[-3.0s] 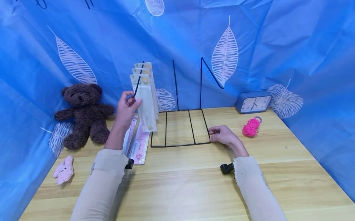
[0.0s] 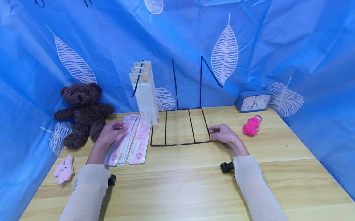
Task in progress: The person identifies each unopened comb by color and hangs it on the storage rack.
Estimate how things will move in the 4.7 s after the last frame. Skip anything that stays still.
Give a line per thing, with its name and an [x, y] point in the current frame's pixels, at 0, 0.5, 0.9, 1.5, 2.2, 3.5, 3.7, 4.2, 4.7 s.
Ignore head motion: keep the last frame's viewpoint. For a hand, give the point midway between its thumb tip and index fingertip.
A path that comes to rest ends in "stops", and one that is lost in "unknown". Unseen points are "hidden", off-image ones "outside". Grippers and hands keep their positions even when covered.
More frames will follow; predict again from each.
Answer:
pink comb in pink packaging: [120, 140] [123, 141] [123, 142] [120, 134] [115, 122] [119, 109] [127, 113] [145, 117] [154, 114]
left hand: [123, 127] [125, 132] [125, 131] [118, 122] [110, 114] [109, 107] [116, 110] [135, 114] [146, 111]

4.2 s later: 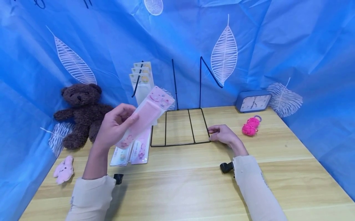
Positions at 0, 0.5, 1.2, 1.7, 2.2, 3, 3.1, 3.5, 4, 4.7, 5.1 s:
pink comb in pink packaging: [145, 117] [155, 114] [157, 112] [161, 113] [174, 113] [179, 103] [179, 101] [178, 96] [177, 91] stops
left hand: [135, 114] [146, 111] [149, 108] [154, 111] [167, 112] [173, 102] [173, 101] [172, 93] [171, 87] [173, 94] [176, 105]

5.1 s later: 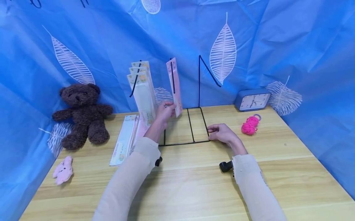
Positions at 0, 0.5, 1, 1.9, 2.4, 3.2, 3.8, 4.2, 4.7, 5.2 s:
white comb in packaging: [124, 139] [124, 139] [124, 139] [124, 139] [124, 139] [124, 140] [121, 137] [120, 134] [117, 127] [112, 118]
left hand: [175, 104] [175, 113] [167, 119] [137, 123] [126, 126] [123, 130] [120, 128] [117, 124] [114, 120] [106, 115]

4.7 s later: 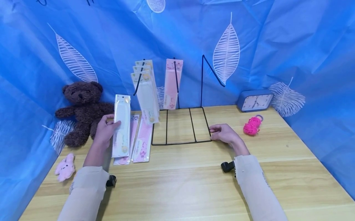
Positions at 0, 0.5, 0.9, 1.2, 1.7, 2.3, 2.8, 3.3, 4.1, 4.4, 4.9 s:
white comb in packaging: [121, 125] [116, 116] [115, 116] [117, 118] [123, 120] [129, 119] [133, 117] [142, 113] [146, 101] [146, 97] [146, 95]
left hand: [117, 118] [109, 113] [107, 114] [108, 118] [113, 121] [120, 120] [126, 119] [135, 114] [139, 101] [140, 98] [140, 96]

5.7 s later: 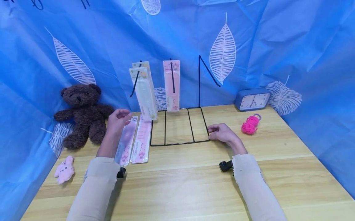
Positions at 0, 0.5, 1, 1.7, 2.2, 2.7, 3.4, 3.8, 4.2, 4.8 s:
pink comb in clear packaging with cartoon header: [126, 141] [126, 141] [126, 141] [127, 141] [128, 141] [123, 140] [121, 132] [120, 126] [121, 120] [116, 110]
left hand: [129, 113] [128, 126] [125, 130] [124, 133] [126, 132] [123, 130] [117, 122] [115, 116] [113, 109] [106, 100]

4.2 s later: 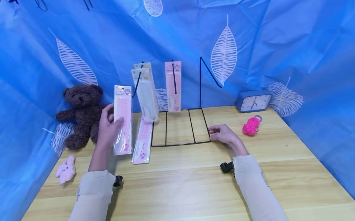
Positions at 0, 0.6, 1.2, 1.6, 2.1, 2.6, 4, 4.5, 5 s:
pink comb in clear packaging with cartoon header: [123, 120] [119, 110] [122, 103] [134, 108] [147, 112] [156, 114] [161, 112] [166, 109] [171, 106]
left hand: [115, 110] [108, 100] [112, 98] [124, 102] [139, 107] [148, 111] [159, 103] [161, 97] [165, 92]

